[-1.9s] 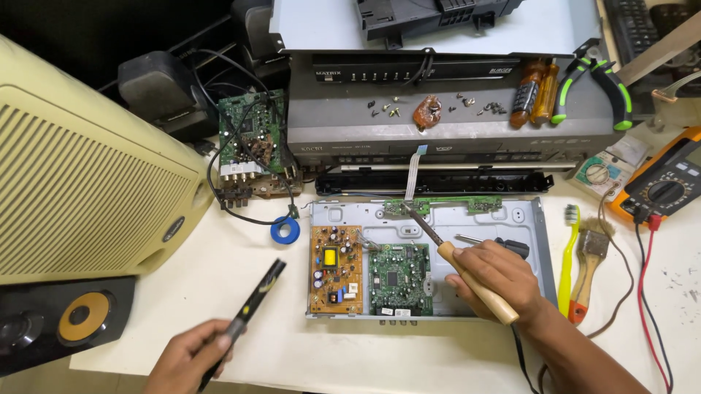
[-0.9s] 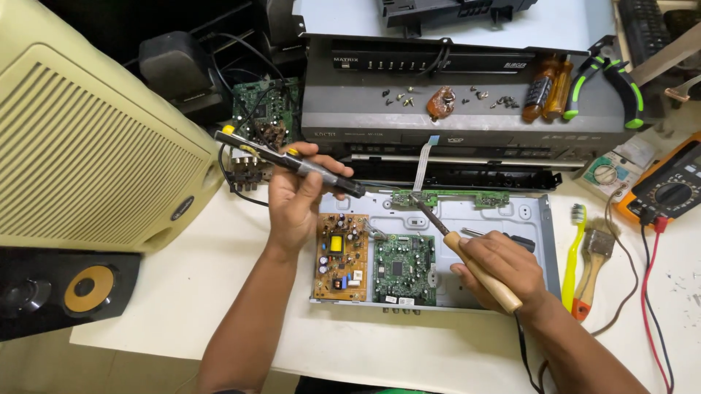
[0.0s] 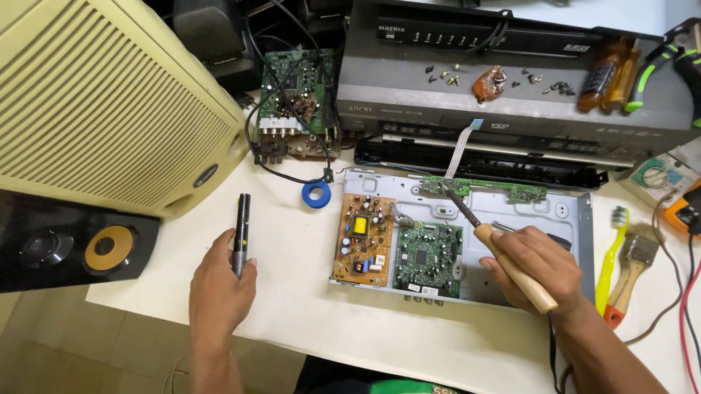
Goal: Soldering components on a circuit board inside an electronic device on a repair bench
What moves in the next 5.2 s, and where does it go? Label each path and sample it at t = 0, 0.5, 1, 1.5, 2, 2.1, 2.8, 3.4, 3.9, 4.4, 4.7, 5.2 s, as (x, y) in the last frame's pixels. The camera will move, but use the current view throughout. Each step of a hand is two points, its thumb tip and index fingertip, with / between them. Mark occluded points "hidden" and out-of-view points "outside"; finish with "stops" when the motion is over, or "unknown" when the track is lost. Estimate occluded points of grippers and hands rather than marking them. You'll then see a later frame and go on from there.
black and yellow desoldering pump: (240, 247) (258, 212) stops
blue spool of solder wire: (315, 194) (320, 193) (308, 217) (395, 180) (391, 193) (399, 184) hidden hidden hidden hidden hidden hidden
left hand: (249, 259)/(233, 229) (326, 217)/(315, 185) (321, 222)/(310, 198) (393, 191)/(404, 167) (411, 190)/(405, 186) (422, 181)/(416, 176) (424, 177)/(427, 180) (416, 183)/(422, 186) stops

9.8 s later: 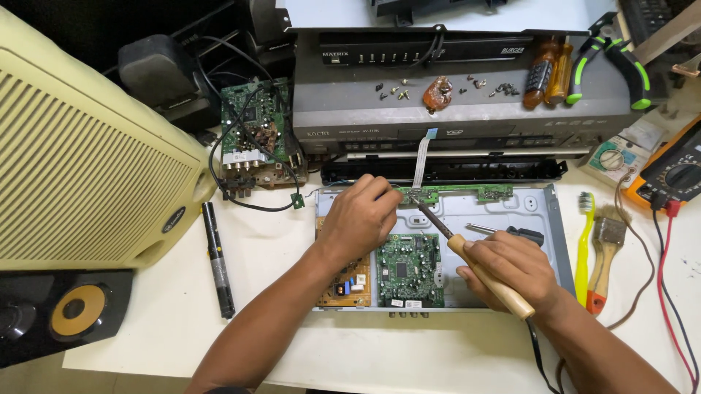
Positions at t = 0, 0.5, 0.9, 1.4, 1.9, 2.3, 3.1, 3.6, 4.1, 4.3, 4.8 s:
wooden-handled soldering iron: (468, 254) (469, 253) (470, 253) (470, 255) (468, 254) (458, 255) stops
left hand: (390, 202)/(392, 206) (388, 197)/(393, 198) (388, 199)/(395, 199) (394, 202)/(390, 199) (388, 201)/(387, 207) (380, 198)/(388, 200) stops
right hand: (461, 263)/(462, 250) (463, 264)/(465, 250) (464, 263)/(467, 250) (465, 265)/(465, 251) (461, 265)/(463, 251) (456, 266)/(453, 250) (452, 267)/(448, 248) stops

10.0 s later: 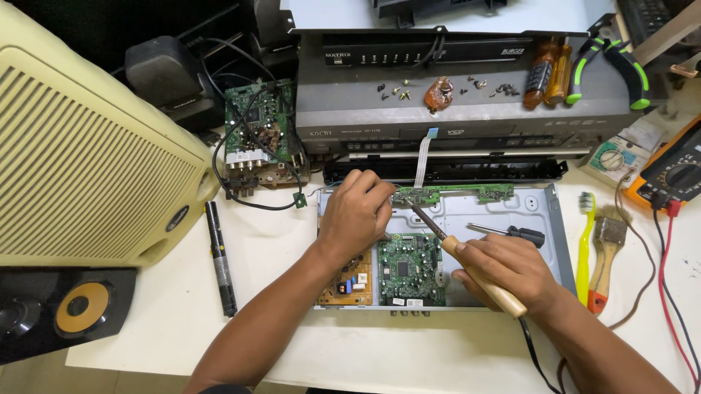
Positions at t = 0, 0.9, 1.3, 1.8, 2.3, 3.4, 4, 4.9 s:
wooden-handled soldering iron: (460, 254) (460, 254) (460, 255) (461, 254) (458, 254) (478, 252) (475, 250) (470, 250)
left hand: (384, 194)/(390, 195) (384, 195)/(390, 197) (386, 195)/(389, 200) (381, 192)/(388, 194) (382, 194)/(387, 195) (404, 200)/(391, 198) (396, 199)/(393, 199) (401, 189)/(397, 189)
right hand: (457, 267)/(454, 249) (456, 268)/(452, 251) (455, 268)/(454, 251) (456, 267)/(452, 250) (455, 267)/(450, 249) (471, 262)/(475, 247) (467, 263)/(477, 244) (465, 262)/(466, 248)

